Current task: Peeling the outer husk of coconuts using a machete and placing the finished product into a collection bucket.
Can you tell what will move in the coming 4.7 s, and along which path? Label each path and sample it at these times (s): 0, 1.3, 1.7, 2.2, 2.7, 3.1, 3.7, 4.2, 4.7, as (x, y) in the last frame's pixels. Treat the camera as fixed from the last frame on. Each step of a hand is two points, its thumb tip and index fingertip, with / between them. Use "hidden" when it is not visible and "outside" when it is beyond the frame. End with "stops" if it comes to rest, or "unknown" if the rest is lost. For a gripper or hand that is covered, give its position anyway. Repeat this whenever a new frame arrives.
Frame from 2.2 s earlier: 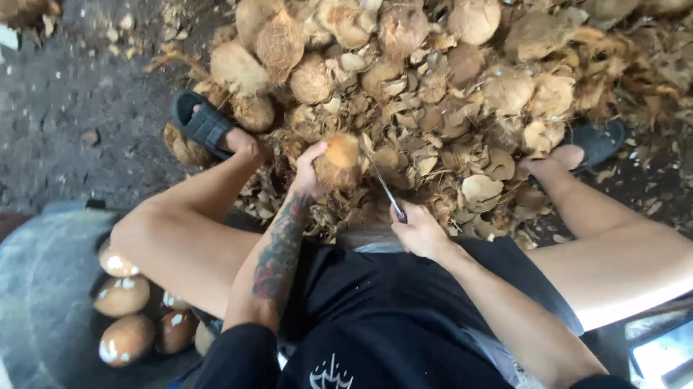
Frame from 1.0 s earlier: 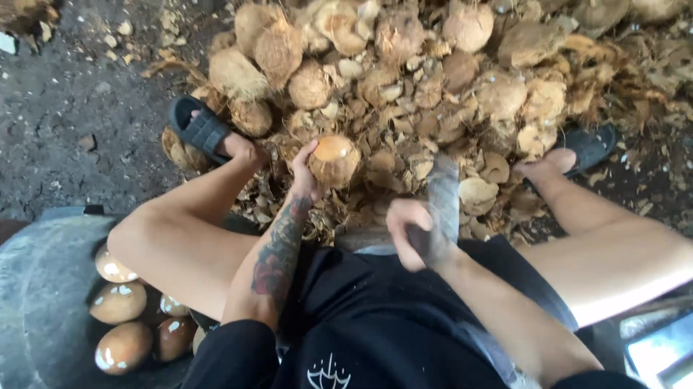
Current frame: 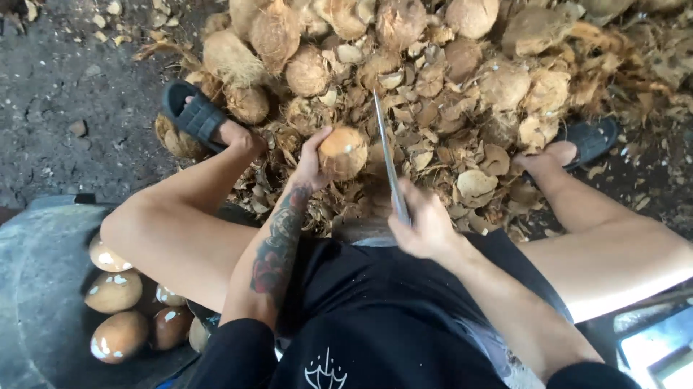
curved machete: (390, 164) (383, 180) (410, 207) (408, 174) (394, 168) (392, 194) (385, 184) (393, 188) (377, 180)
left hand: (332, 125)/(350, 132) (335, 126)/(346, 130) (329, 126)/(343, 129) (328, 127)/(348, 132) (322, 125)/(339, 126) (328, 127)/(341, 127) (325, 132)/(335, 133) (315, 127)/(335, 126) (323, 134)/(327, 128)
right hand: (392, 214)/(394, 211) (388, 215)/(390, 217) (387, 235)/(392, 243) (402, 211)/(400, 219) (398, 208)/(397, 210) (389, 203)/(394, 223) (387, 217)/(391, 224) (382, 213)/(386, 221) (375, 205)/(378, 217)

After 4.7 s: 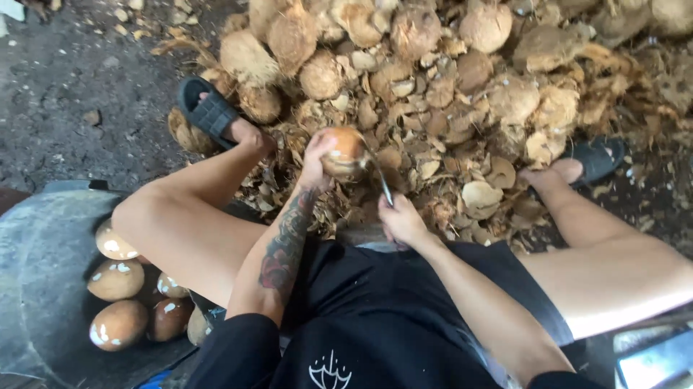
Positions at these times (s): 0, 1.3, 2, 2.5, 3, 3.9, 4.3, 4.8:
curved machete: (383, 184) (396, 185) (382, 187) (398, 190) (374, 181) (410, 179) (379, 184) (417, 229)
left hand: (333, 135)/(337, 129) (341, 129)/(355, 142) (341, 134)/(352, 138) (323, 122)/(346, 121) (339, 125)/(351, 136) (337, 132)/(346, 133) (341, 136)/(347, 128) (330, 129)/(339, 127)
right hand: (380, 209)/(382, 220) (391, 209)/(387, 206) (394, 221)/(394, 222) (395, 214)/(393, 221) (389, 218)/(389, 212) (400, 204)/(398, 204) (390, 218)/(389, 220) (388, 234)/(390, 243)

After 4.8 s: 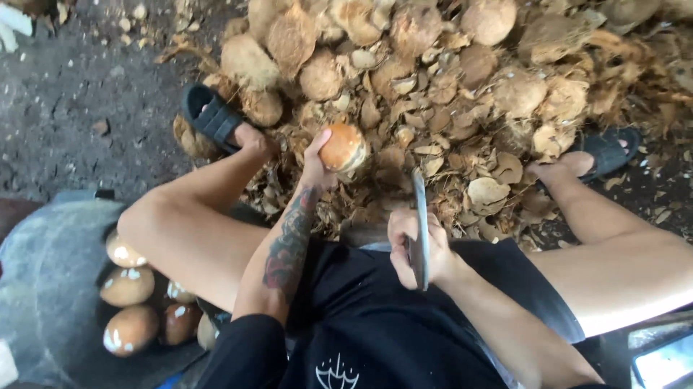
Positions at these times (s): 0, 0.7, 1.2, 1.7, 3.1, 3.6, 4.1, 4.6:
curved machete: (420, 227) (382, 182) (434, 161) (381, 181) (401, 158) (398, 181) (391, 177) (404, 179)
orange-brown partly peeled coconut: (344, 148) (347, 153) (357, 154) (359, 146) (342, 132) (356, 151) (348, 154) (349, 154)
left hand: (331, 127)/(341, 125) (336, 126)/(356, 135) (344, 139)/(344, 137) (360, 144)/(351, 111) (320, 118)/(335, 118) (349, 134)/(343, 124) (336, 127)/(349, 133) (339, 125)/(353, 136)
right hand: (391, 232)/(392, 241) (393, 211)/(395, 205) (414, 209)/(411, 217) (395, 217)/(394, 211) (389, 198)/(392, 186) (394, 202)/(395, 213) (402, 214)/(399, 210) (394, 197)/(394, 199)

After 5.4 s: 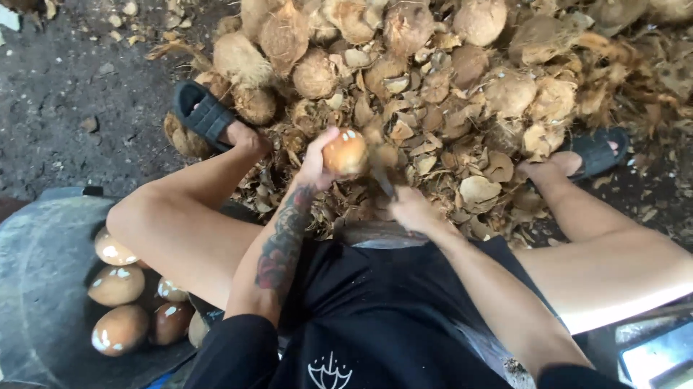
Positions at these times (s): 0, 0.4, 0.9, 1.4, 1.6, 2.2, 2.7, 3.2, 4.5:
curved machete: (382, 176) (455, 182) (392, 169) (376, 185) (402, 188) (395, 187) (396, 190) (394, 183) (413, 151)
left hand: (338, 127)/(351, 134) (337, 130)/(353, 137) (322, 124)/(343, 124) (333, 134)/(347, 139) (327, 126)/(347, 129) (345, 132)/(343, 128) (325, 121)/(346, 123) (334, 128)/(347, 128) (329, 135)/(350, 140)
right hand: (391, 206)/(393, 198) (409, 198)/(402, 203) (378, 211)/(382, 210) (393, 220)/(390, 210) (399, 216)/(403, 221) (389, 207)/(395, 221) (390, 209)/(390, 218) (393, 212)/(392, 210) (408, 182)/(422, 172)

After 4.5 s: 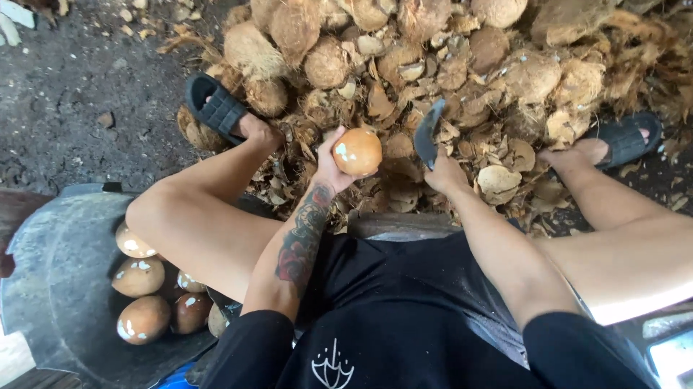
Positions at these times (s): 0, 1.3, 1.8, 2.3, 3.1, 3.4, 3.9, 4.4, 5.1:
curved machete: (426, 140) (426, 168) (426, 168) (426, 168) (426, 168) (426, 168) (426, 168) (428, 149) (483, 119)
orange-brown partly peeled coconut: (357, 152) (367, 146) (390, 137) (102, 253) (254, 309) (253, 306) (253, 306) hidden hidden
left hand: (339, 126)/(360, 131) (359, 132)/(375, 119) (373, 104)/(385, 95) unknown
right hand: (420, 173)/(434, 162) (405, 135)/(399, 136) (384, 116)/(393, 99) (132, 259)/(69, 231) (254, 297)/(250, 307) (219, 285)/(222, 295) (246, 41)/(260, 60) (427, 180)/(436, 168) (480, 136)/(473, 135)

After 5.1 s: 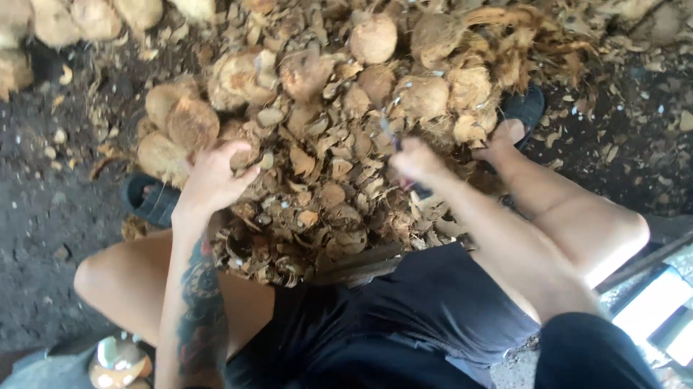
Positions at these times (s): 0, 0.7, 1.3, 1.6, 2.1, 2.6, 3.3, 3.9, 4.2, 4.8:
curved machete: (395, 146) outside (618, 2) (569, 12) (397, 136) (372, 249) (313, 240) (325, 235) (328, 234) (393, 242)
hairy tan coconut: (421, 97) (431, 96) (426, 107) (413, 102) (301, 188) (278, 213) (283, 207) (293, 209) (302, 215) (297, 204)
left hand: (258, 173)/(251, 154) (435, 109)/(419, 102) (447, 120)/(418, 77) (407, 81)/(413, 84) (253, 173)/(290, 157) (239, 211)/(266, 201) (248, 208)/(273, 195) (259, 212)/(273, 207) (263, 207)/(289, 204) (260, 205)/(283, 204)
right hand: (396, 164)/(393, 162) (560, 23)/(581, 16) (579, 17)/(594, 19) (531, 32)/(552, 30) (387, 177)/(391, 174) (325, 287)/(321, 292) (331, 270)/(333, 269) (340, 268)/(339, 271) (324, 284)/(322, 302) (334, 270)/(333, 275)

